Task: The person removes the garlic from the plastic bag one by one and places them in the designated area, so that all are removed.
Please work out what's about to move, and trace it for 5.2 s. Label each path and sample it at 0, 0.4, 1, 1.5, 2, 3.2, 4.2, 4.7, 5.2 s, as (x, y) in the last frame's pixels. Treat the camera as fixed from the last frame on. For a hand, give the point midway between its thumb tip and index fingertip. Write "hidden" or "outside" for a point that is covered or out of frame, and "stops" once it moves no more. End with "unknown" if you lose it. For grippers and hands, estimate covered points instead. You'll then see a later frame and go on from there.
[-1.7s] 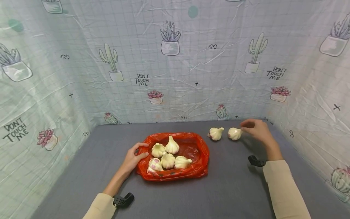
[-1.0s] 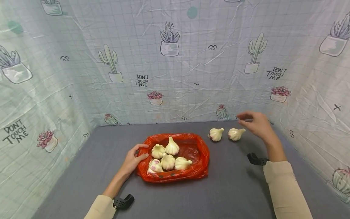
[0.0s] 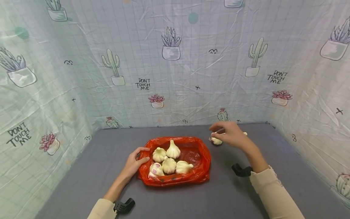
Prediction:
garlic bulb with purple streaks: (183, 167) (183, 167) (183, 167) (183, 167) (183, 167) (183, 166) (185, 162) (186, 158) (189, 154)
right hand: (210, 134) (201, 141) (192, 153) (188, 161) (186, 167) (187, 161) (188, 156) (190, 153) (192, 148)

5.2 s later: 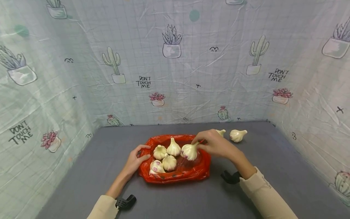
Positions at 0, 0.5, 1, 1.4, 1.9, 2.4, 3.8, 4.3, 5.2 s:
garlic bulb with purple streaks: (189, 152) (192, 149) (195, 146) (197, 143) (201, 140) (204, 138) (213, 132) (217, 130) (227, 126)
right hand: (193, 147) (196, 144) (200, 141) (203, 138) (207, 136) (209, 133) (219, 128) (223, 126) (233, 122)

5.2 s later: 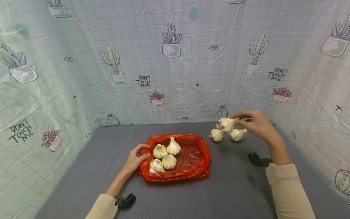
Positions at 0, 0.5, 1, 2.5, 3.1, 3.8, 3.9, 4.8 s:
garlic bulb with purple streaks: (227, 125) (232, 123) (237, 122) (255, 123) (257, 126) (258, 129) (257, 129) (256, 133)
right hand: (232, 120) (239, 118) (244, 117) (262, 117) (264, 121) (263, 125) (263, 125) (262, 129)

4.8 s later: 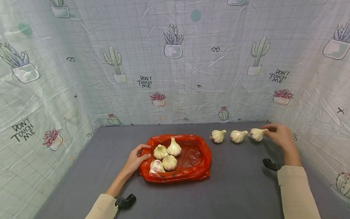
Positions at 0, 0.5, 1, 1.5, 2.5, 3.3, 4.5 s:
right hand: (263, 130) (262, 131) (262, 131) (262, 132) (260, 132) (262, 130) (255, 119)

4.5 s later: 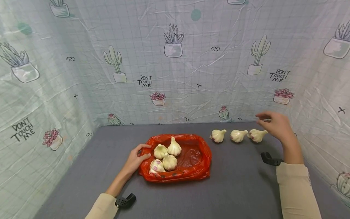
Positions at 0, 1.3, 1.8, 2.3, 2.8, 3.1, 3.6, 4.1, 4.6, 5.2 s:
right hand: (255, 119) (226, 119) (215, 124) (195, 128) (176, 130) (173, 133) (168, 138) (171, 140) (175, 144) (176, 144)

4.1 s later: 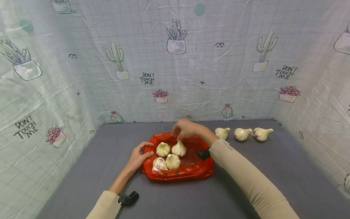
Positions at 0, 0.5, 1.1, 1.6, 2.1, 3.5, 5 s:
white garlic bulb with long stem: (179, 149) (179, 149) (179, 148) (180, 143) (180, 140) (202, 139) (221, 141)
right hand: (174, 138) (178, 143) (179, 142) (179, 138) (180, 133) (206, 134) (225, 136)

